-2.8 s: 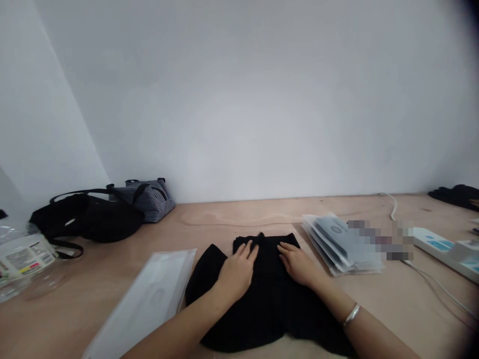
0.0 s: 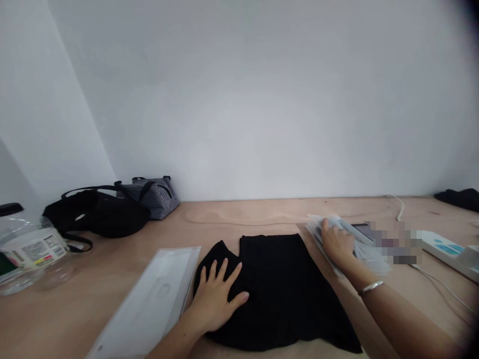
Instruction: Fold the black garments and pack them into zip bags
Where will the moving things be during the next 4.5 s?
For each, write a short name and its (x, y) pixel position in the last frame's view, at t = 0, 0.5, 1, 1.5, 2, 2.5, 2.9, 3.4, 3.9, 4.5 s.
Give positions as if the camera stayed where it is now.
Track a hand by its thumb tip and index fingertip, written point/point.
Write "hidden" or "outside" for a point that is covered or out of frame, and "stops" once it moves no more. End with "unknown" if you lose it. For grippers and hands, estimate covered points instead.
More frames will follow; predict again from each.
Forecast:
black balaclava: hidden hidden hidden hidden hidden hidden hidden (288, 277) (292, 260) (292, 253)
frosted zip bag: (352, 246) (258, 246) (250, 301) (252, 301) (253, 301) (253, 302) (253, 300) (254, 301) (252, 302) (175, 293)
left hand: (247, 293)/(241, 265) (209, 247)/(215, 239) (252, 276)/(253, 260) unknown
right hand: (328, 232)/(327, 223) (285, 252)/(267, 240) (278, 275)/(272, 254) (273, 251)/(274, 256) (268, 265)/(271, 269) (286, 332)/(293, 342) (269, 279)/(272, 284) (282, 264)/(280, 263) (297, 241)/(299, 233) (296, 257)/(304, 250)

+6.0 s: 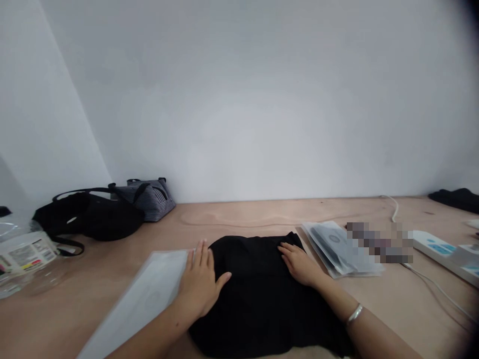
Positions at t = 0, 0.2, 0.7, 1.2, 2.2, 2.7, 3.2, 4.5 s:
black balaclava: (262, 289) (262, 289) (257, 290) (257, 306) (299, 325) stops
frosted zip bag: (343, 248) (343, 248) (343, 248) (343, 248) (345, 248) (340, 246) (239, 307) (245, 304)
left hand: (231, 270)/(213, 249) (242, 274)/(231, 249) (227, 241)/(229, 238) (207, 292)/(213, 293) (258, 328)/(248, 280) (252, 316)/(244, 274) (228, 277)/(225, 251) unknown
right hand: (283, 256)/(278, 248) (284, 257)/(278, 248) (283, 242)/(276, 239) (320, 310)/(309, 307) (302, 244)/(302, 234) (322, 235)/(317, 226) (253, 288)/(239, 280) (261, 276)/(263, 284)

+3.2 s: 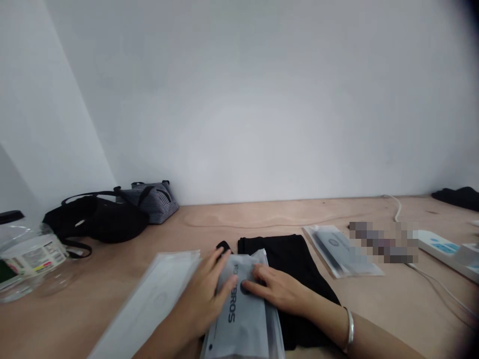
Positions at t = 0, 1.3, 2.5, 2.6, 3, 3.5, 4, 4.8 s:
black balaclava: hidden hidden hidden (270, 279) (297, 259) (291, 265) (286, 264) (275, 279)
frosted zip bag: (245, 306) (251, 303) (250, 302) (251, 301) (250, 302) (239, 297) (147, 303) (145, 301)
right hand: (258, 288)/(245, 280) (266, 276)/(268, 284) (256, 281)/(260, 283) (264, 278)/(266, 280) (301, 241)/(303, 242) (296, 257)/(307, 251) (285, 242)/(293, 243) (286, 263)/(281, 250)

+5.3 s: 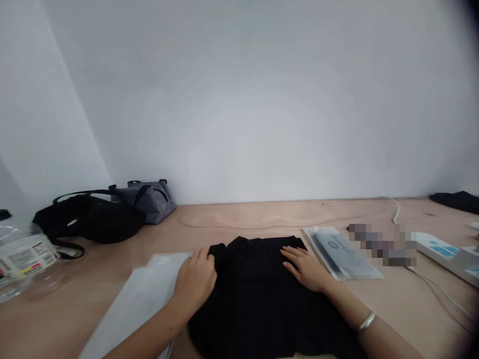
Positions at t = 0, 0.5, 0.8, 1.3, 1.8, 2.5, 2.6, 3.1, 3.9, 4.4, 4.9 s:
black balaclava: (258, 291) (256, 294) (257, 295) (260, 303) (262, 324) (267, 312) (268, 304) (300, 290) stops
frosted zip bag: (341, 252) (341, 252) (341, 252) (341, 252) (341, 252) (341, 252) (341, 252) (317, 268) (252, 311) (250, 308) (250, 308)
left hand: (211, 266)/(212, 266) (221, 262)/(227, 243) (226, 248)/(230, 244) (217, 250)/(225, 251) (192, 298)/(210, 305) (248, 337)/(251, 285) (248, 326)/(251, 279) unknown
right hand: (285, 264)/(279, 252) (289, 258)/(280, 251) (293, 245)/(283, 240) (293, 249)/(283, 242) (326, 324)/(318, 317) (283, 322)/(272, 281) (280, 309)/(270, 275) unknown

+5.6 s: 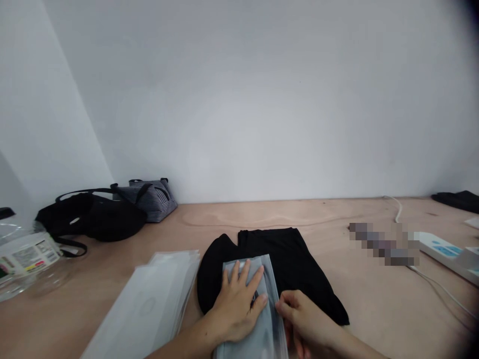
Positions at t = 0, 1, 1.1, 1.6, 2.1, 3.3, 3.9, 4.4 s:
black balaclava: hidden hidden hidden (264, 309) (296, 259) (267, 259) (276, 272) (260, 279)
frosted zip bag: (251, 307) (252, 312) (251, 312) (254, 312) (252, 311) hidden (144, 309) (144, 309)
left hand: (268, 296)/(263, 268) (268, 296)/(263, 268) (266, 295)/(262, 267) (259, 287)/(255, 263) (264, 303)/(258, 270) unknown
right hand: (277, 306)/(278, 317) (286, 320)/(293, 330) (282, 308)/(286, 314) (256, 290)/(258, 294) (307, 245)/(303, 242) (259, 238)/(266, 237) (284, 258)/(278, 245) (283, 258)/(277, 245)

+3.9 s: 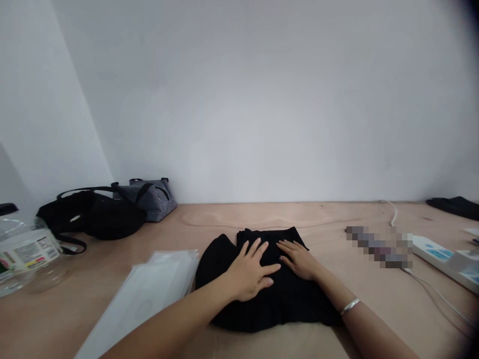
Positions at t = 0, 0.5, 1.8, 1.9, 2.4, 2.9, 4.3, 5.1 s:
black balaclava: (273, 271) (258, 278) (262, 278) (263, 287) (260, 295) (261, 293) (251, 223) (267, 299)
stack of folded black garments: (267, 241) (267, 241) (267, 241) (267, 241) (267, 241) (267, 241) (254, 209) (254, 217)
left hand: (271, 282)/(280, 267) (229, 263)/(215, 249) (222, 245)/(227, 245) (216, 270)/(223, 268) (241, 317)/(250, 276) (221, 315)/(241, 289) (230, 232)/(235, 222) (235, 325)/(243, 283)
right hand: (281, 258)/(275, 245) (280, 258)/(275, 245) (314, 247)/(297, 239) (328, 272)/(308, 263) (279, 305)/(269, 274) (305, 314)/(282, 297) (272, 235)/(270, 234) (289, 299)/(287, 295)

